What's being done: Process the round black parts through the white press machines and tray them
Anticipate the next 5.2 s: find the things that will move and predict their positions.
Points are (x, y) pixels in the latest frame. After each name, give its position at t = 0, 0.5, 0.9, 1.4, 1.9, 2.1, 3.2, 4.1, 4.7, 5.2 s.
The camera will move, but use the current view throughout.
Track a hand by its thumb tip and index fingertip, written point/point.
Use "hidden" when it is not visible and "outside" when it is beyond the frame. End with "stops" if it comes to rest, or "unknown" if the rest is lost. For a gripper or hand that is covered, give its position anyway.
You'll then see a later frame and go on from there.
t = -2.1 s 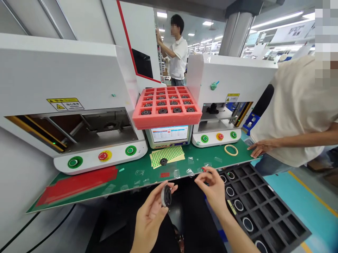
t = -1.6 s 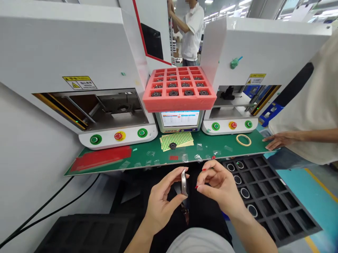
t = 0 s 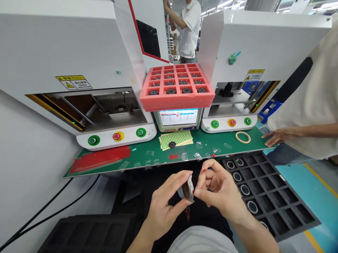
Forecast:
round black part with silver rim: (189, 188) (186, 181) (182, 182) (186, 183) (190, 186) (191, 186) (189, 195) (160, 145) stops
round black part with silver rim: (172, 144) (172, 144) (172, 144) (172, 144) (172, 144) (172, 144) (172, 144) (172, 144) (171, 144) (173, 153)
small red tape tab: (194, 193) (183, 178) hidden hidden hidden hidden hidden hidden hidden hidden
small red tape tab: (204, 170) (205, 162) (198, 165) (190, 168) (193, 170) (194, 171) hidden hidden hidden (175, 146)
left hand: (188, 200)/(189, 177) (180, 185)/(188, 168) (182, 175)/(186, 180) (186, 185)/(195, 180) (191, 190)/(200, 181) (191, 189)/(199, 180) (185, 179)/(194, 191) (162, 143)/(159, 143) (161, 145)/(159, 143) (175, 162)/(172, 148)
right hand: (192, 196)/(202, 173) (206, 178)/(204, 164) (203, 182)/(208, 174) (188, 184)/(189, 171) (192, 184)/(195, 176) (193, 184)/(194, 173) (183, 216)/(202, 183) (202, 165)/(200, 165) (171, 146)/(170, 139) (174, 157)/(175, 148)

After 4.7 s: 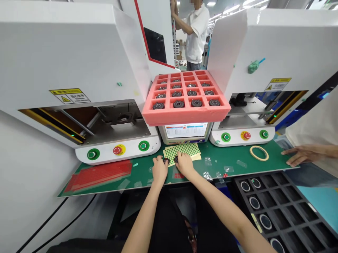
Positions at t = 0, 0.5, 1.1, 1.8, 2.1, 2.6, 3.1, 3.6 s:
round black part with silver rim: (177, 160) (182, 188) outside outside outside outside outside outside
small red tape tab: hidden (184, 176) (217, 229) (218, 250) outside outside outside hidden
left hand: (166, 160)/(163, 157) (184, 197)/(181, 181) outside/(200, 219) outside outside outside/(205, 241) outside/(209, 246) outside/(203, 234)
right hand: (177, 162)/(176, 153) (184, 194)/(184, 176) (215, 229)/(217, 234) (215, 237)/(221, 247) (217, 242)/outside outside outside outside/(219, 251)

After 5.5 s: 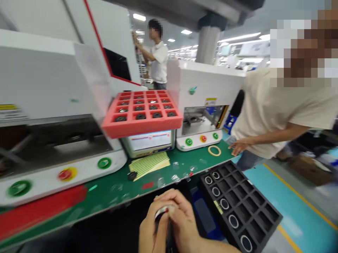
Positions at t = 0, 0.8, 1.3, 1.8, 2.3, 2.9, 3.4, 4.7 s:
round black part with silver rim: (132, 176) (132, 176) (132, 176) (132, 176) (132, 176) (131, 175) (131, 176) (151, 167)
round black part with silver rim: (164, 211) (161, 226) (162, 234) (161, 233) (171, 202) (175, 203) (173, 208) (163, 159)
left hand: (164, 210)/(169, 209) (157, 206)/(168, 219) (157, 212)/(166, 220) (156, 211)/(164, 220) (144, 185)/(147, 183) (132, 177)/(133, 174) (132, 177)/(132, 174) (151, 163)/(150, 164)
right hand: (165, 220)/(162, 206) outside/(169, 205) outside/(171, 217) outside/(171, 215) (169, 217)/(180, 193) (171, 221)/(178, 193) (168, 235)/(174, 199) (158, 160)/(158, 156)

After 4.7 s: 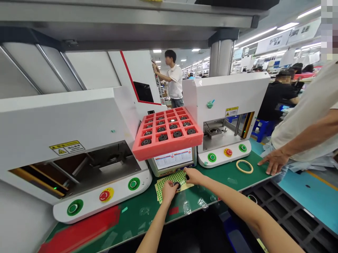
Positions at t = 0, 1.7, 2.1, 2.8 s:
round black part with silver rim: (112, 159) (108, 166) (152, 197) (153, 200)
round black part with silver rim: (214, 131) (219, 133) (209, 175) (209, 176)
left hand: (176, 181)/(175, 182) (110, 167)/(108, 164) (154, 202)/(154, 193) (180, 191)/(181, 184)
right hand: (182, 178)/(182, 173) (217, 135)/(219, 131) (210, 177)/(208, 172) (188, 184)/(185, 174)

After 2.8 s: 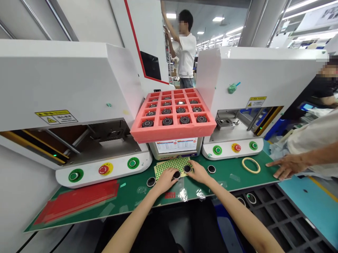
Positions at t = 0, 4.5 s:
left hand: (179, 177)/(180, 171) outside/(113, 249)
right hand: (188, 172)/(186, 162) (143, 185)/(146, 176)

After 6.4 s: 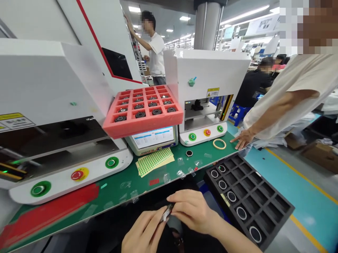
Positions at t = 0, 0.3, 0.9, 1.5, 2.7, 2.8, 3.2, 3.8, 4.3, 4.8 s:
round black part with silver rim: (167, 212) (159, 210) (144, 217) (152, 209) (141, 86) (142, 86) (145, 85) hidden hidden hidden
round black part with silver rim: (189, 153) (189, 153) (189, 153) (189, 153) (189, 153) (189, 153) (189, 153) (189, 153) (189, 152) (183, 166)
right hand: (174, 214)/(170, 213) (180, 221)/(178, 221) (196, 166)/(195, 168) (188, 184)/(189, 188) (184, 194)/(185, 185) unknown

